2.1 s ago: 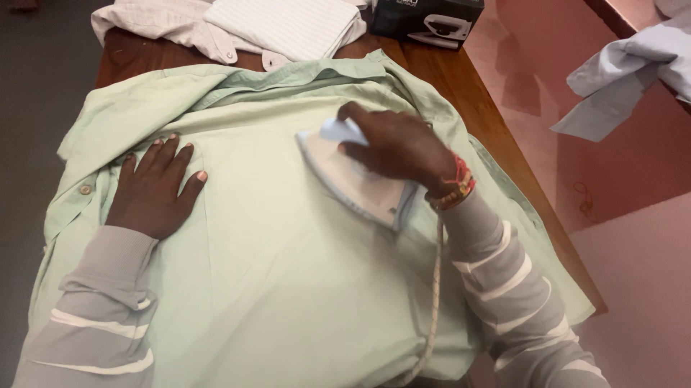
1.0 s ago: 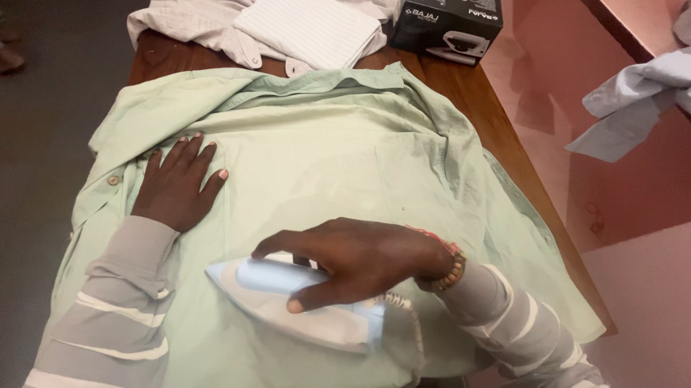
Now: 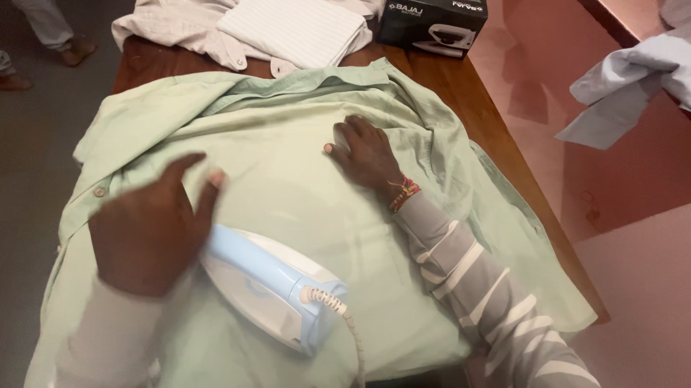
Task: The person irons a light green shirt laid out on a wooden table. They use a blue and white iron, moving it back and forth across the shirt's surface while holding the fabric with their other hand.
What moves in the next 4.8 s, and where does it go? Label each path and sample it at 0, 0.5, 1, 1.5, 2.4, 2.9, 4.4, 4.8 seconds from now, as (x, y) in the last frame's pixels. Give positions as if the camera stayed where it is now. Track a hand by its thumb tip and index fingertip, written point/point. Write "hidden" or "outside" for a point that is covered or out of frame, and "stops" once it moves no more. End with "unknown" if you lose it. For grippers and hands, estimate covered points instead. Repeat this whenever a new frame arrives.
blue and white iron: (270, 286) (269, 277) (259, 280) (191, 291) (166, 255) (176, 204) (250, 212) (266, 178)
left hand: (216, 181)/(194, 162) (335, 292)/(275, 248) (319, 319)/(297, 275) (208, 334)/(193, 318) (139, 267)/(116, 219) (146, 194)/(135, 155) (280, 186)/(247, 179) (295, 145)/(266, 136)
right hand: (327, 150)/(337, 128) (329, 150)/(339, 129) (335, 148)/(340, 130) (342, 139)/(349, 125) (333, 141)/(349, 117) (340, 134)/(348, 114) (369, 125)/(367, 118) (363, 124)/(366, 112)

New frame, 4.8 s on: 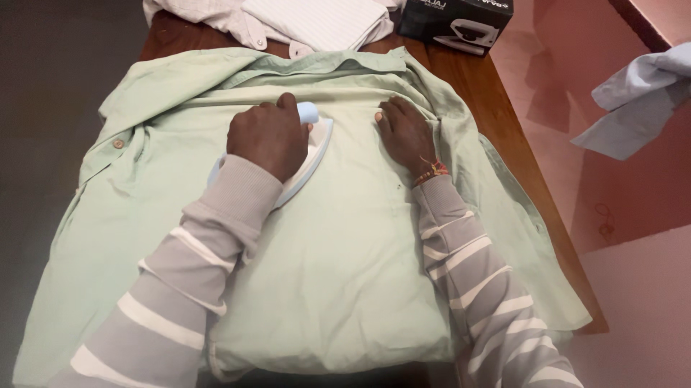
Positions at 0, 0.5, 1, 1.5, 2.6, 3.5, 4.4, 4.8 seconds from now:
blue and white iron: (279, 160) (282, 150) (292, 157) (330, 210) (347, 163) (281, 134) (255, 112) (257, 110)
left hand: (308, 127)/(281, 117) (312, 120)/(284, 112) (325, 131)/(298, 119) (368, 185)/(344, 176) (386, 141)/(361, 126) (305, 100)/(277, 85) (271, 73)/(240, 60) (273, 74)/(242, 62)
right hand: (378, 115)/(382, 104) (380, 120)/(387, 95) (381, 114)/(382, 107) (389, 106)/(390, 100) (416, 93)/(404, 93) (377, 120)/(378, 110) (377, 113)/(386, 99) (370, 118)/(391, 97)

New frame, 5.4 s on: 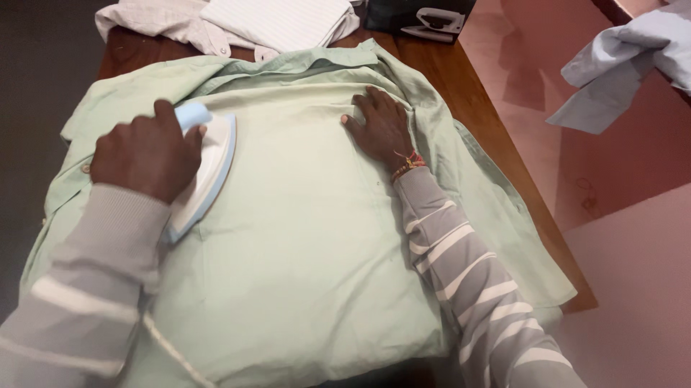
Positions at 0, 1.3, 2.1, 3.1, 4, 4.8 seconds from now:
blue and white iron: (192, 170) (179, 311) (165, 286) (110, 223) (186, 240) (174, 193)
left hand: (201, 133)/(161, 128) (170, 313)/(145, 285) (167, 267)/(133, 253) (109, 178)/(55, 177) (186, 207)/(157, 176) (158, 145)/(137, 141)

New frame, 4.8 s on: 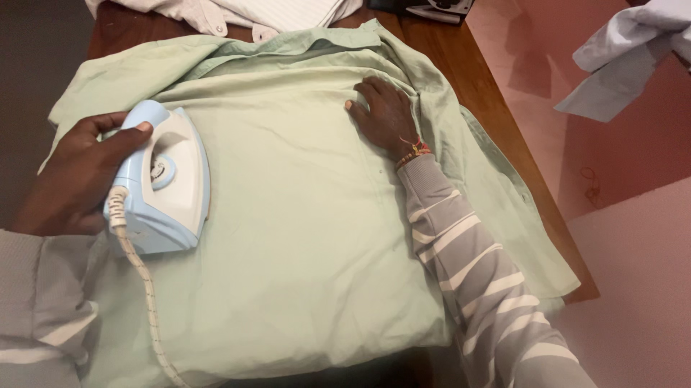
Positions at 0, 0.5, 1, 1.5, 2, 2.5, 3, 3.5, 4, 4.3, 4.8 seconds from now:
blue and white iron: (164, 181) (158, 171) (174, 205) (205, 255) (218, 243) (210, 186) (206, 160) (212, 178) (241, 242) (252, 256) (238, 208)
left hand: (145, 130)/(123, 126) (133, 119)/(122, 108) (160, 158)/(152, 143) (199, 209)/(193, 188) (218, 194)/(204, 178) (205, 137)/(191, 125) (207, 106)/(188, 96) (208, 126)/(193, 117) (246, 196)/(238, 178) (262, 215)/(257, 193) (247, 157)/(231, 148)

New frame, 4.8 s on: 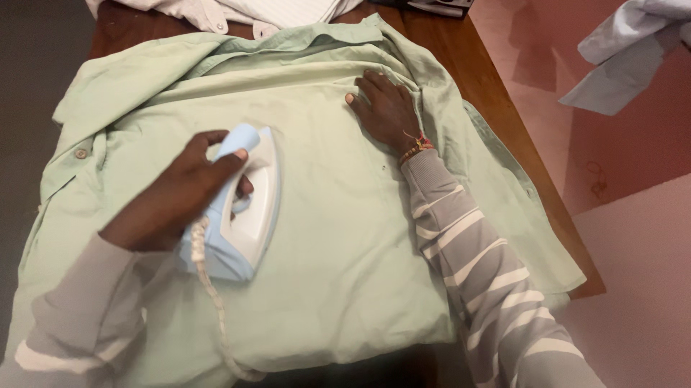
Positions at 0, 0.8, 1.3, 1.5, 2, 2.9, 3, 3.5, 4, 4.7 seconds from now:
blue and white iron: (238, 205) (267, 179) (315, 242) (328, 256) (327, 213) (241, 157) (244, 159) (317, 190) (379, 257) (324, 163)
left hand: (247, 154)/(231, 144) (274, 126)/(261, 117) (340, 199)/(326, 178) (358, 214)/(343, 196) (354, 167)/(337, 146) (234, 100)/(223, 101) (241, 103)/(230, 103) (336, 139)/(320, 125) (415, 213)/(393, 190) (343, 112)/(324, 102)
right hand: (350, 100)/(359, 83) (351, 100)/(360, 83) (357, 99)/(364, 76) (361, 94)/(368, 74) (363, 90)/(368, 80) (365, 90)/(369, 80) (364, 90)/(369, 80) (365, 91)/(369, 81) (379, 78)/(375, 74) (375, 79)/(373, 70)

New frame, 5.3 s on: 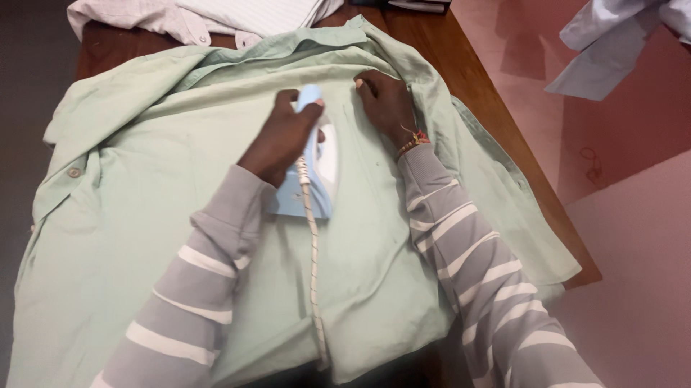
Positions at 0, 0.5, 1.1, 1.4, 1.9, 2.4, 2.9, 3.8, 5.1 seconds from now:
blue and white iron: (307, 156) (376, 201) (380, 202) (355, 164) (274, 147) (219, 159) (219, 189) (258, 304) (299, 199)
left hand: (320, 104)/(304, 97) (405, 155)/(386, 135) (408, 154)/(383, 134) (375, 111)/(352, 100) (274, 92)/(259, 90) (207, 102)/(198, 104) (208, 135)/(199, 129) (262, 277)/(256, 241) (312, 147)/(299, 133)
right hand: (359, 83)/(359, 80) (371, 67)/(366, 77) (408, 48)/(384, 60) (390, 59)/(373, 70) (363, 76)/(364, 77) (351, 92)/(357, 90) (351, 98)/(356, 80) (350, 98)/(361, 77) (359, 88)/(363, 77)

